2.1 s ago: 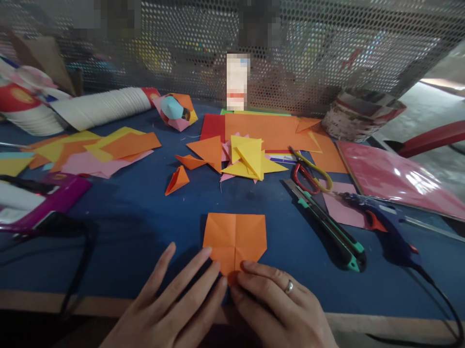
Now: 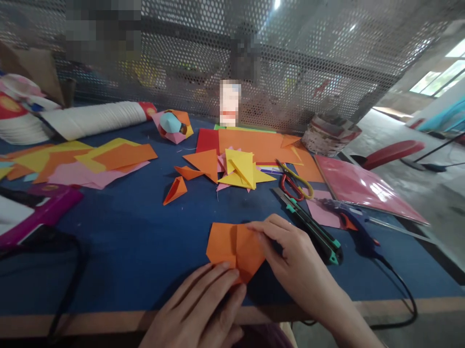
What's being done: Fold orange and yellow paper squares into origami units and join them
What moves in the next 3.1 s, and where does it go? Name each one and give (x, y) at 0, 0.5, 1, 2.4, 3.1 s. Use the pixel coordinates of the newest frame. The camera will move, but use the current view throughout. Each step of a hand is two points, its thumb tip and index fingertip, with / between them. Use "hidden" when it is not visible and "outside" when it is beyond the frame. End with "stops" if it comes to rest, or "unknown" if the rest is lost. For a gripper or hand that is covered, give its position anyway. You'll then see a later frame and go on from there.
orange paper origami unit: (236, 249) (245, 255) (246, 255) (236, 248) (233, 247)
left hand: (236, 312)/(249, 289) (231, 310)/(240, 285) (230, 310)/(239, 284) (218, 304)/(232, 288) (217, 305)/(228, 290)
right hand: (263, 232)/(244, 218) (284, 272)/(265, 264) (280, 254)/(267, 259) (245, 263)/(249, 271) (243, 253)/(246, 260)

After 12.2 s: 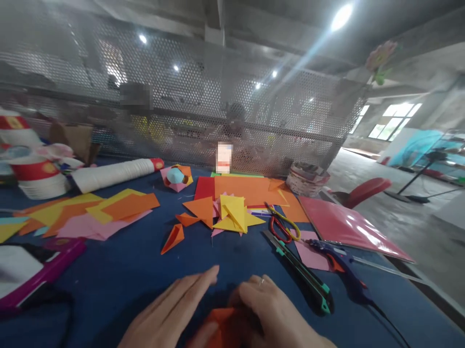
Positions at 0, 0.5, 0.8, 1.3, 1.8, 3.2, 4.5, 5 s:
orange paper origami unit: (220, 327) (225, 251) (234, 244) (228, 256) (222, 256) (229, 247) (231, 245) (234, 248)
right hand: (255, 319)/(232, 316) (229, 252)/(222, 246) (235, 244)/(233, 259) (227, 261)/(224, 272) (226, 262)/(227, 276) (236, 253)/(242, 269) (236, 255)/(236, 263) (237, 257)/(239, 266)

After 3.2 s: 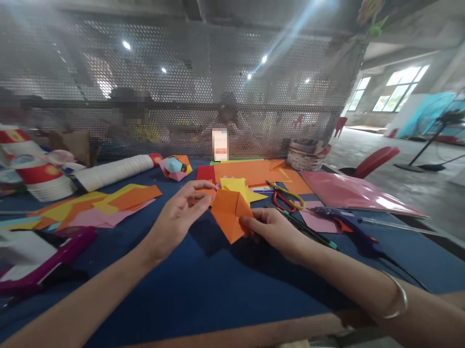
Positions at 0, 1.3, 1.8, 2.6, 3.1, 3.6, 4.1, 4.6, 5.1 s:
orange paper origami unit: (231, 214) (233, 212) (237, 214) (235, 221) (236, 230) (231, 218) (229, 223) (223, 232) (213, 221)
left hand: (212, 194)/(216, 190) (225, 222)/(221, 223) (226, 219)/(226, 209) (221, 219)/(227, 205) (224, 224)/(235, 208) (227, 221)/(221, 221) (236, 232)/(236, 232) (231, 229)/(232, 226) (224, 214)/(225, 212)
right hand: (238, 217)/(246, 232) (237, 218)/(240, 228) (239, 222)/(244, 230) (246, 228)/(233, 222) (246, 235)/(243, 242) (226, 247)/(229, 219) (239, 226)/(236, 228) (239, 233)/(233, 227) (242, 227)/(234, 215)

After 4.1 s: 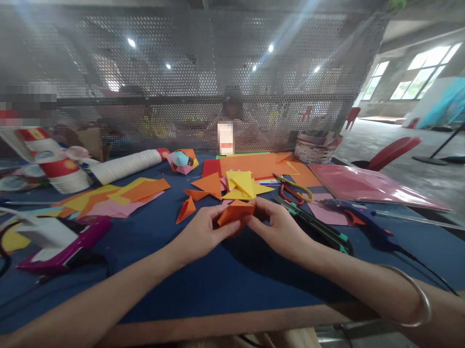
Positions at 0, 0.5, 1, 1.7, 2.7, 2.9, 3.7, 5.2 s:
orange paper origami unit: (236, 214) (230, 222) (220, 211) (227, 226) (231, 225) (230, 223) (232, 217) (234, 214)
left hand: (242, 223)/(242, 222) (238, 220)/(238, 216) (230, 205)/(232, 203) (243, 222)/(240, 222) (241, 233)/(240, 225) (242, 232)/(241, 226) (236, 222)/(234, 232) (239, 217)/(231, 230)
right hand: (246, 217)/(243, 219) (246, 223)/(240, 217) (249, 218)/(241, 205) (242, 230)/(233, 234) (240, 228)/(235, 214) (242, 226)/(238, 205) (244, 225)/(232, 212) (245, 217)/(235, 204)

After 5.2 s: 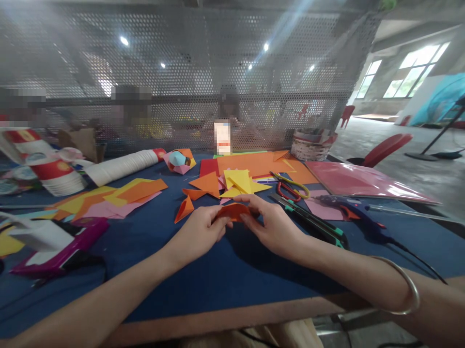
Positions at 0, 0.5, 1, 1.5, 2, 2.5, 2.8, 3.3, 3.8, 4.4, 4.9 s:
orange paper origami unit: (232, 212) (234, 210) (235, 208) (233, 215) (230, 221) (232, 214) (223, 214) (206, 202) (194, 208) (194, 208) hidden
flat folded orange paper triangle: (207, 184) (207, 184) (207, 184) (207, 184) (207, 184) (207, 184) (207, 184) (207, 184) (207, 184) (207, 189) (238, 183)
left hand: (238, 214)/(230, 227) (232, 211)/(226, 224) (231, 215)/(225, 226) (234, 214)/(232, 224) (233, 219)/(233, 227) (229, 211)/(228, 215) (222, 206)/(221, 203) (219, 205)/(221, 190) (205, 191)/(204, 181) (216, 176)/(217, 170) (233, 186)/(234, 174)
right hand: (244, 214)/(233, 202) (246, 212)/(236, 199) (245, 212)/(238, 201) (240, 220)/(231, 204) (244, 227)/(228, 207) (243, 219)/(231, 206) (236, 224)/(229, 207) (240, 223)/(231, 210) (240, 223)/(231, 215) (245, 225)/(232, 218) (251, 197)/(254, 182)

